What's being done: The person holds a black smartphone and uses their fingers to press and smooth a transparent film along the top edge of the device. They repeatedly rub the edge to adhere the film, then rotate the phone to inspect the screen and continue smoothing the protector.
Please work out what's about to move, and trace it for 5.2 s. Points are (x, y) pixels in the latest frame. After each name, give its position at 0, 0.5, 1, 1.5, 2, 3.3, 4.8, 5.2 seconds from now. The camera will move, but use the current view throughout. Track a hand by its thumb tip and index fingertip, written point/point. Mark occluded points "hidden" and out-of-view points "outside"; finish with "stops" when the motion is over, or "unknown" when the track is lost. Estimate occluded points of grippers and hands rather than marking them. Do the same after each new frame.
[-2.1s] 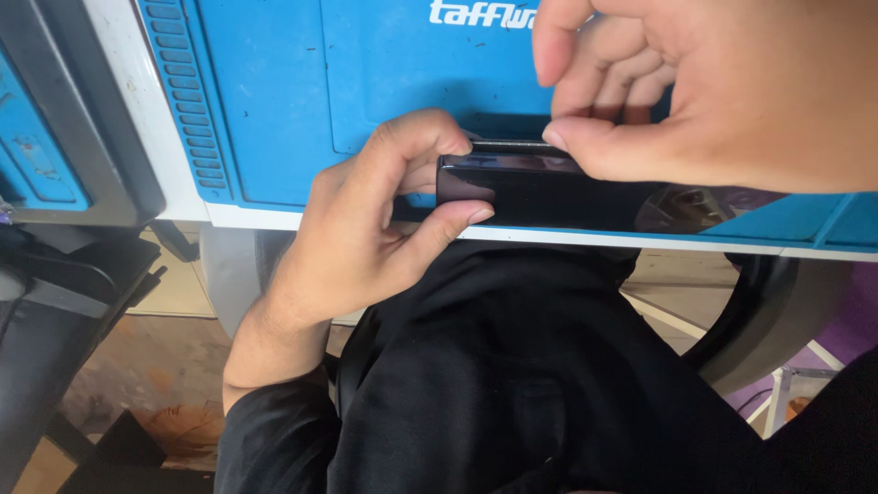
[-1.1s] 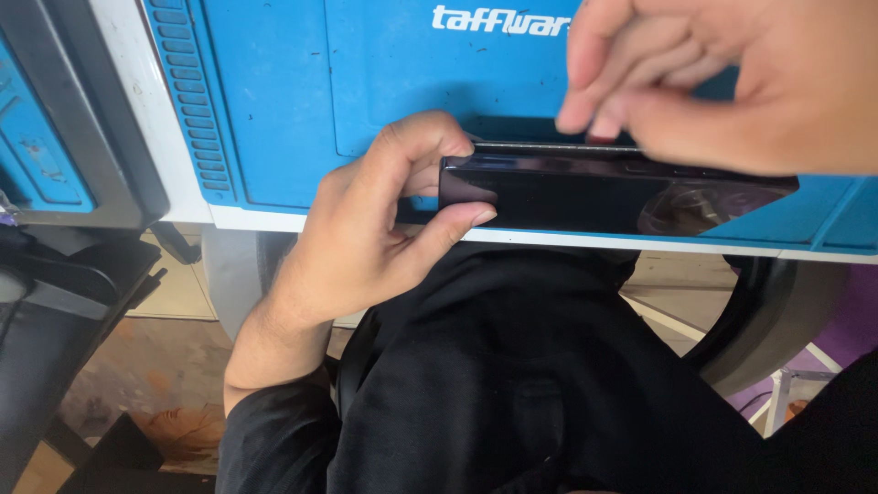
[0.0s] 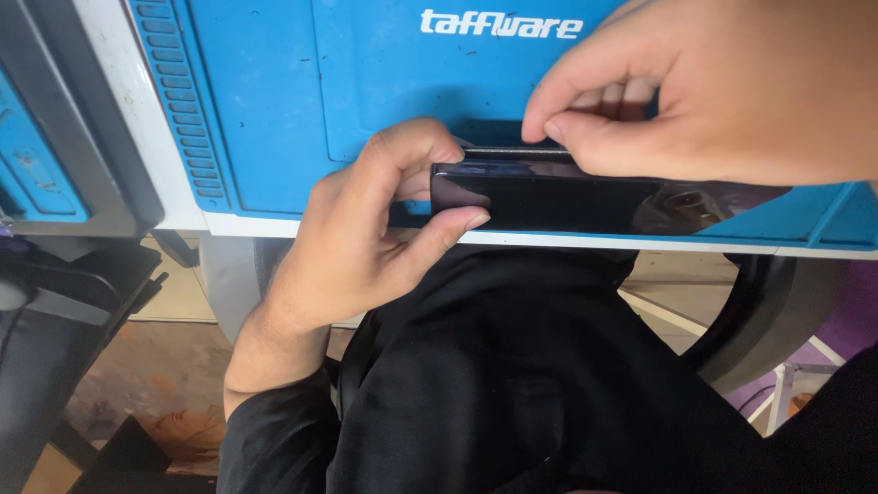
right hand: (556, 144)/(534, 128) (571, 149)/(552, 132) (574, 150)/(548, 136) (569, 149)/(536, 137) (568, 148)/(545, 132) (588, 120)/(555, 116) (578, 155)/(541, 141) (581, 139)/(529, 95)

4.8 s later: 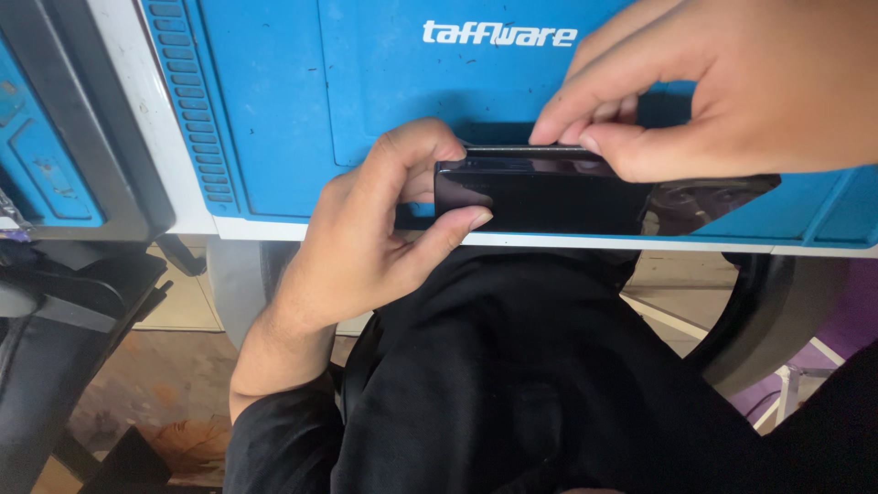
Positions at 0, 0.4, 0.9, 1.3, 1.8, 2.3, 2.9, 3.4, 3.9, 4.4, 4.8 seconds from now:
right hand: (572, 153)/(536, 140) (574, 138)/(523, 97) (578, 136)/(543, 118) (573, 142)/(516, 73) (564, 136)/(533, 94) (565, 142)/(525, 100) (576, 131)/(550, 111) (572, 147)/(539, 113) (585, 105)/(564, 76) (569, 154)/(546, 141) (568, 158)/(545, 143)

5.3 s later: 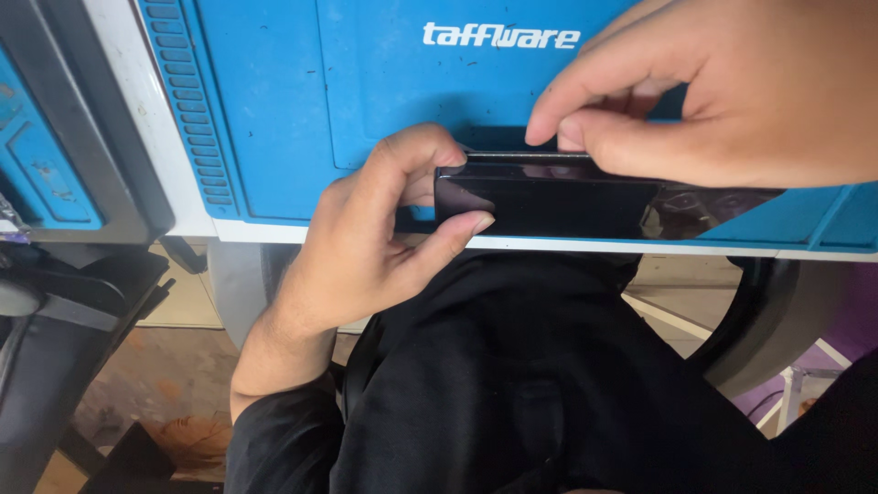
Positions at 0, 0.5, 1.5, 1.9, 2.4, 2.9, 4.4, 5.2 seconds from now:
right hand: (563, 146)/(538, 133) (567, 155)/(542, 139) (564, 160)/(550, 139) (579, 156)/(559, 143) (568, 157)/(545, 142) (558, 160)/(532, 143) (573, 157)/(551, 143) (575, 162)/(539, 144)

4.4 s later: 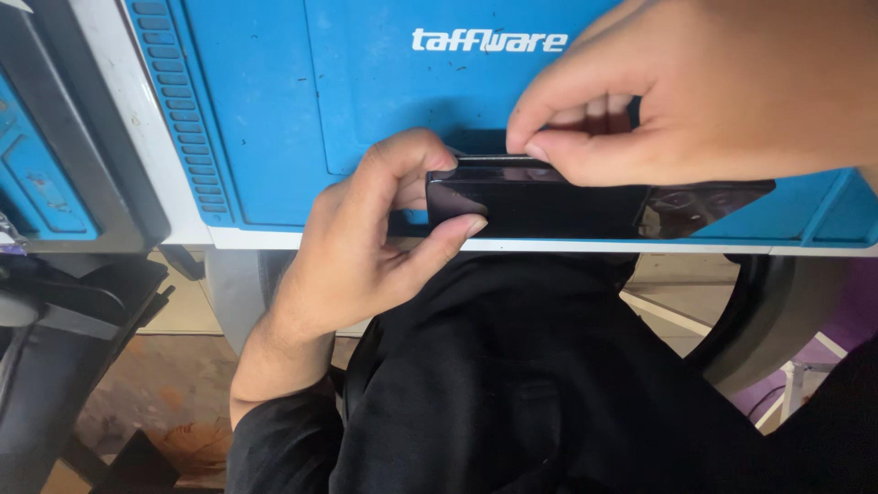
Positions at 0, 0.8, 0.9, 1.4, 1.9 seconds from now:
right hand: (565, 155)/(543, 141) (566, 159)/(531, 143) (570, 160)/(532, 144) (566, 159)/(536, 139) (590, 146)/(558, 145)

